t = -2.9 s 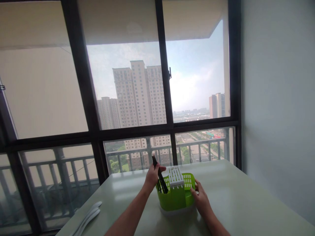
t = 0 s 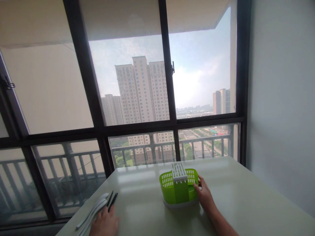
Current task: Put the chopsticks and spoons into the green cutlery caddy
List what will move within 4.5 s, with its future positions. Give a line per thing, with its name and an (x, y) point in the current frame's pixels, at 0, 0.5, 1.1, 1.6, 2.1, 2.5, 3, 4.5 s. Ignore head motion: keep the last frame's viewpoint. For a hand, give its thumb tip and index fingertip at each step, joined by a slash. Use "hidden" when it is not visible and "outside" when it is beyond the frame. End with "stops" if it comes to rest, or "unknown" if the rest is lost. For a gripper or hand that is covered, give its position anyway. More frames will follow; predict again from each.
green cutlery caddy: (180, 187) (180, 185) (170, 188) (159, 178) (127, 170) (125, 170) (121, 171) (121, 171)
pair of black chopsticks: (113, 202) (110, 209) stops
pair of black chopsticks: (114, 202) (111, 209) stops
left hand: (115, 216)/(114, 208) (172, 196)/(164, 181) (165, 191)/(152, 174) (154, 177)/(157, 167) (120, 169)/(123, 162) (119, 171)/(118, 161) (179, 211)/(179, 198) (178, 209)/(179, 198)
right hand: (194, 183)/(196, 176) (195, 183)/(195, 176) (188, 189)/(185, 180) (189, 188)/(189, 180) (190, 188)/(190, 180) (190, 187)/(189, 180) (185, 202)/(182, 192) (188, 209)/(182, 201)

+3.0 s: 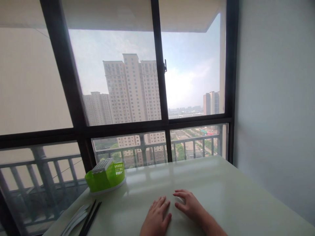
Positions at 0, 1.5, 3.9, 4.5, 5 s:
pair of black chopsticks: (89, 218) (89, 218) (106, 214) (115, 212) (120, 208)
pair of black chopsticks: (92, 219) (92, 219) (106, 214) (115, 212) (120, 208)
pair of black chopsticks: (93, 219) (93, 219) (107, 214) (116, 212) (121, 208)
left hand: (171, 215)/(171, 201) (169, 214)/(171, 201) (102, 230)/(101, 231) (104, 231)/(108, 227) (109, 226)/(114, 222)
right hand: (177, 205)/(173, 195) (180, 213)/(173, 205) (179, 211)/(173, 205) stops

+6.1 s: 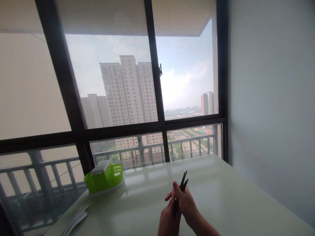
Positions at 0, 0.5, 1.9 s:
pair of black chopsticks: (180, 193) (184, 205) (203, 207)
pair of black chopsticks: (181, 193) (185, 205) (203, 207)
pair of black chopsticks: (181, 193) (185, 205) (204, 207)
right hand: (175, 182)/(173, 199) (175, 196)/(180, 211) (200, 200)/(201, 197)

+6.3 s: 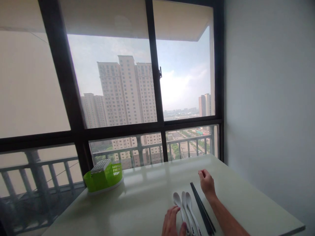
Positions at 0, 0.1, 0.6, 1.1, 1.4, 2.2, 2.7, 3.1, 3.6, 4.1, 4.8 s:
green cutlery caddy: (103, 176) (103, 176) (107, 175) (110, 174) (120, 172) (173, 166) (179, 166) stops
pair of black chopsticks: (201, 207) (201, 207) (201, 207) (201, 207) (201, 207) (201, 207) (201, 207) (201, 207) (202, 208) (201, 207) (158, 192)
left hand: (179, 218)/(177, 207) (168, 211)/(166, 201) (103, 172)/(95, 166) (110, 177)/(108, 169) (121, 176)/(120, 167) (181, 175)/(176, 160) (158, 190)/(158, 195) (152, 196)/(152, 210) (152, 195)/(151, 209) (152, 196)/(151, 210) (161, 209)/(160, 206)
right hand: (200, 172)/(199, 177) (204, 173)/(203, 177) (203, 176)/(203, 176) (202, 176)/(201, 177) (202, 177)/(201, 178) (201, 178)/(200, 178) (200, 178)/(199, 180) (198, 178)/(199, 183) (200, 201)/(200, 200) (199, 198)/(199, 198) (158, 190)/(161, 193)

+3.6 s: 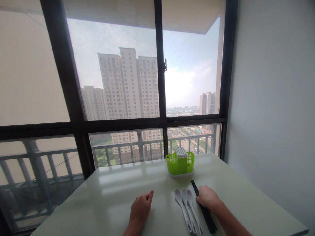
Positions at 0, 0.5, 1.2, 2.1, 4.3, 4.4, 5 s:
pair of black chopsticks: (202, 206) (201, 205) (159, 188) (158, 191) (173, 154) stops
left hand: (152, 191)/(151, 204) (152, 192)/(151, 205) (161, 205)/(160, 202) (160, 202)/(162, 200) (157, 198)/(158, 203) (158, 198)/(158, 203) (157, 195)/(157, 201)
right hand: (200, 198)/(200, 198) (199, 196)/(199, 196) (159, 186)/(161, 189) (157, 186)/(159, 190) (176, 142)/(177, 144) (180, 141)/(180, 142) (199, 198)/(201, 201)

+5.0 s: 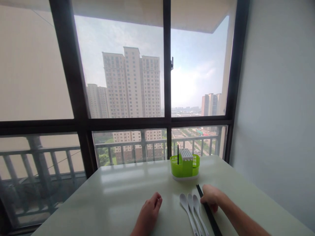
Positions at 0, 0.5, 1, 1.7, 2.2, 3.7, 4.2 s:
pair of black chopsticks: (208, 210) (210, 209) (208, 194) (166, 189) (168, 170) (178, 155) (178, 155)
left hand: (161, 198)/(161, 204) (161, 198)/(161, 206) (161, 199)/(161, 205) (165, 210)/(166, 212) (165, 206)/(166, 198) (164, 203)/(165, 207) (163, 201)/(163, 206)
right hand: (204, 203)/(207, 206) (205, 196)/(200, 195) (205, 188)/(203, 189) (166, 192)/(164, 192) (172, 151)/(173, 153) (179, 145)/(176, 142) (201, 184)/(205, 187)

